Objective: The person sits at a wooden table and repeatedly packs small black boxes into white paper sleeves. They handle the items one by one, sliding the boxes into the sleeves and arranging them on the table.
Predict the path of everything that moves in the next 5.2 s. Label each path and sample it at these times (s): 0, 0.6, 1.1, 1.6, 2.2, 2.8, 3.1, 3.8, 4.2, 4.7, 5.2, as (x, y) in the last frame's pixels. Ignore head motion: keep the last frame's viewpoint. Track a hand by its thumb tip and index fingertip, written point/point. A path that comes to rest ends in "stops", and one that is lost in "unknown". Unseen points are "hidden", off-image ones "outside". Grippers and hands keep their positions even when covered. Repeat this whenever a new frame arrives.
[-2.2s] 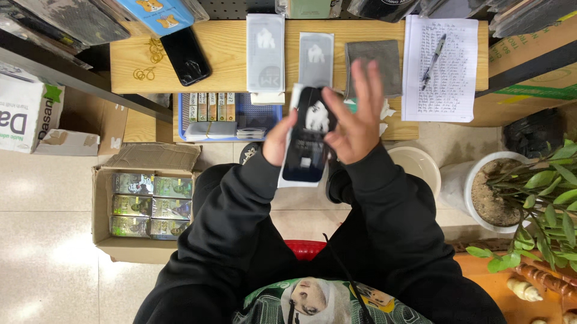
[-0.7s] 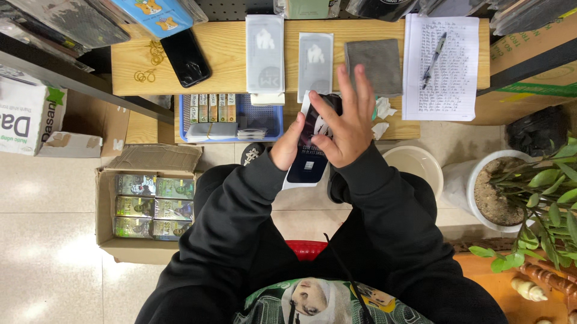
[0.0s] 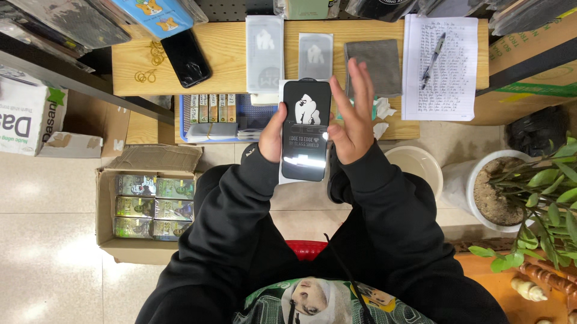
black glass screen protector with gorilla logo: (306, 131) (273, 111) (265, 103) (272, 105) (266, 104) (282, 108) (279, 109) (316, 138) (317, 137) (318, 133) (335, 125)
white paper sleeve: (298, 133) (279, 123) (271, 116) (268, 114) (264, 114) (270, 119) (267, 119) (302, 141) (305, 137) (303, 129) (294, 119)
left hand: (283, 107)/(327, 111) (249, 90)/(293, 92) (235, 89)/(271, 75) (236, 88)/(254, 68) (231, 88)/(250, 68) (257, 90)/(263, 73) (260, 89)/(263, 71) (315, 123)/(318, 85) (322, 131)/(321, 89) (330, 142)/(307, 80) (318, 129)/(292, 80)
right hand: (334, 130)/(333, 82) (307, 177)/(291, 130) (308, 188)/(290, 144) (302, 184)/(285, 145) (311, 177)/(300, 134) (303, 191)/(283, 155) (306, 199)/(280, 162) (333, 150)/(313, 113) (338, 139)/(324, 100) (348, 133)/(327, 98) (367, 109)/(348, 77)

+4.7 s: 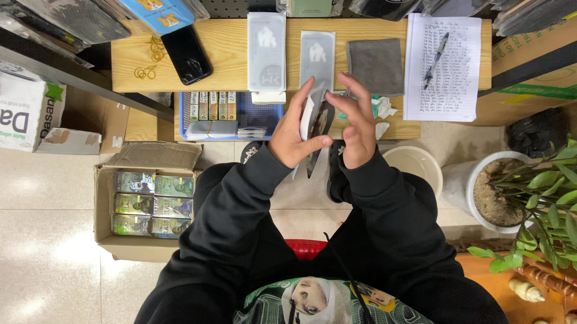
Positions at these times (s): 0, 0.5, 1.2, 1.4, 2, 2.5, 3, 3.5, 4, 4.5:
black glass screen protector with gorilla logo: (320, 132) (336, 125) (343, 132) (342, 133) (341, 132) (341, 133) (340, 134) (341, 134) (340, 132) (337, 121)
white paper sleeve: (305, 129) (296, 118) (302, 122) (303, 125) (304, 127) (304, 128) (303, 128) (303, 128) (303, 128) (306, 116)
left hand: (332, 142)/(309, 79) (319, 128)/(294, 78) (314, 121)/(308, 89) (312, 122)/(316, 102) (312, 119)/(317, 108) (313, 121)/(318, 111) (315, 120)/(319, 113) (314, 122)/(319, 115) (313, 119)/(317, 116) (321, 120)/(314, 93)
right hand: (350, 133)/(329, 97) (370, 109)/(350, 76) (385, 107)/(341, 84) (387, 107)/(341, 85) (383, 103)/(339, 84) (383, 105)/(339, 86) (380, 107)/(344, 87) (378, 107)/(344, 87) (377, 104)/(343, 81) (370, 99)/(354, 75)

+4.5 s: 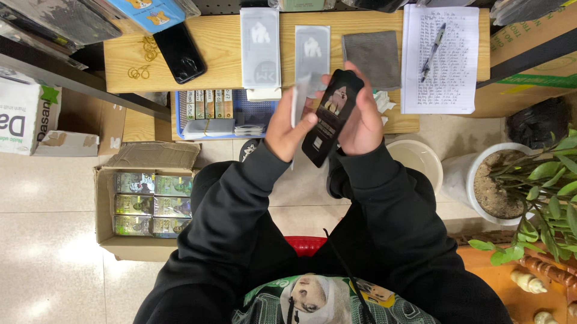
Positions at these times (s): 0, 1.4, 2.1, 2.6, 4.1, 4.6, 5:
black glass screen protector with gorilla logo: (332, 117) (319, 119) (318, 117) (326, 122) (382, 105) (372, 112) (369, 115)
white paper sleeve: (300, 112) (296, 139) (295, 138) (304, 141) (307, 150) (307, 165) (308, 168)
left hand: (315, 116)/(307, 89) (293, 116)/(330, 121) (292, 114)/(332, 120) (303, 116)/(341, 126) (316, 127)/(316, 128) (327, 154)/(325, 152) (329, 160)/(329, 156)
right hand: (365, 93)/(347, 70) (351, 110)/(356, 81) (349, 107)/(351, 79) (361, 99)/(350, 73) (443, 70)/(403, 53) (425, 70)/(377, 59) (417, 73)/(370, 64)

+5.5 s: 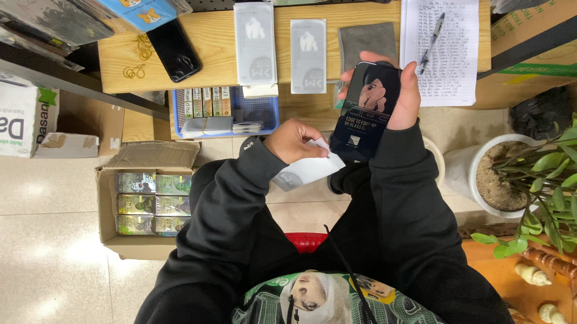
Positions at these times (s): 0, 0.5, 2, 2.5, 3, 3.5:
black glass screen protector with gorilla logo: (365, 112) (364, 111) (310, 124) hidden hidden hidden
white paper sleeve: (307, 167) (309, 167) (309, 133) (290, 112) (308, 99) (317, 105)
left hand: (329, 158)/(329, 154) (330, 160)/(328, 157) (322, 124)/(317, 118) (287, 91)/(285, 94) (285, 96)/(292, 113) (302, 103)/(297, 120)
right hand: (414, 70)/(364, 61) (413, 69)/(364, 59) (317, 120)/(319, 93) (287, 152)/(288, 148) (287, 138)/(290, 136) (306, 96)/(308, 109)

